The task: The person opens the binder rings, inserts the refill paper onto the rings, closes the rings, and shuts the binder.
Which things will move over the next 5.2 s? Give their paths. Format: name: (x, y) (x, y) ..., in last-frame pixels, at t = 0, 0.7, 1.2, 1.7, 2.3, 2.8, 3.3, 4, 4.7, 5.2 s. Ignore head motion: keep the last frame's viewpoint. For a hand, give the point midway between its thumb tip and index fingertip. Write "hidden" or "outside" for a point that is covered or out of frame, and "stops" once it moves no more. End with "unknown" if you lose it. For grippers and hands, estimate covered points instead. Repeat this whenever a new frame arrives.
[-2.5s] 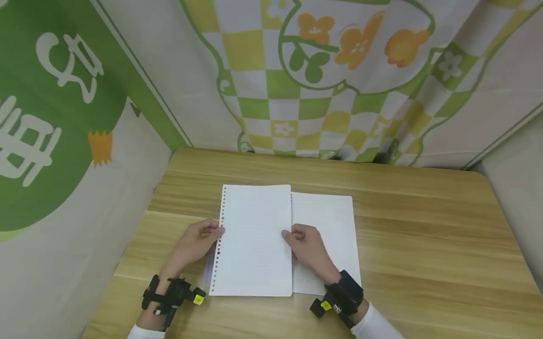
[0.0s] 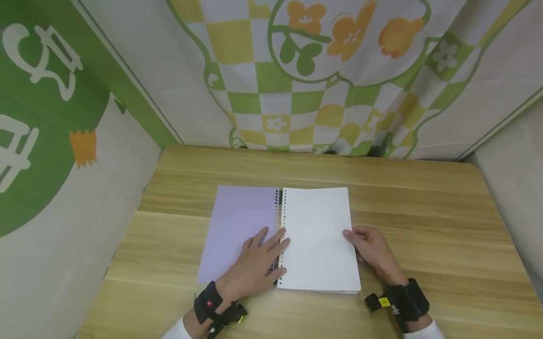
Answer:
left hand: (280, 250) (280, 264) (278, 256) (262, 198) (267, 192) (269, 191) (271, 191) (273, 190) (271, 201) (271, 204)
right hand: (335, 234) (343, 229) (326, 212) (290, 193) (279, 191) (277, 190) (277, 190) (276, 189) (279, 199) (278, 203)

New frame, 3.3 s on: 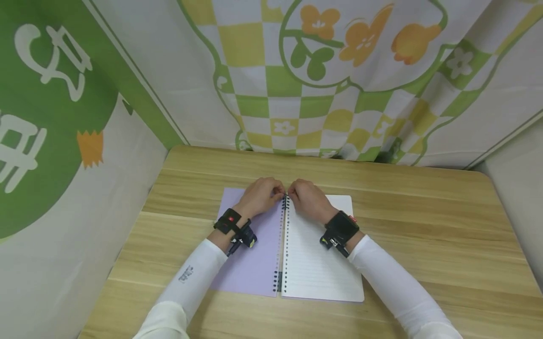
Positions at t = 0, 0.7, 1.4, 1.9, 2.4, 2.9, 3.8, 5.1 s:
left hand: (277, 195) (278, 194) (276, 204) (276, 208) (274, 210) (266, 255) (270, 270) (270, 282)
right hand: (282, 193) (281, 193) (284, 203) (283, 207) (283, 208) (283, 250) (276, 269) (278, 283)

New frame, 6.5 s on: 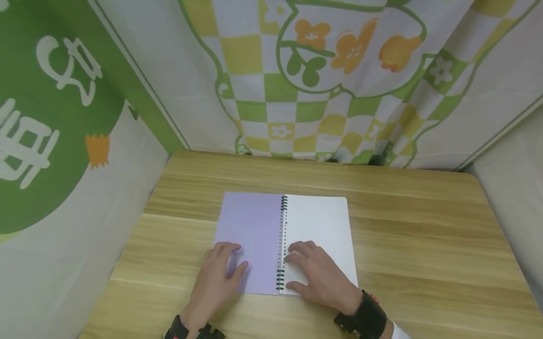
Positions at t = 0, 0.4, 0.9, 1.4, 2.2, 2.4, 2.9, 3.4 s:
purple ring binder: (268, 242) (267, 242) (265, 239) (268, 238) (317, 240) (318, 240) (320, 244) (320, 246)
left hand: (238, 256) (210, 253) (203, 261) (234, 263) (322, 287) (318, 284) (281, 261) (280, 264)
right hand: (278, 272) (279, 272) (279, 270) (313, 223) (335, 203) (337, 207) (340, 218) (339, 222)

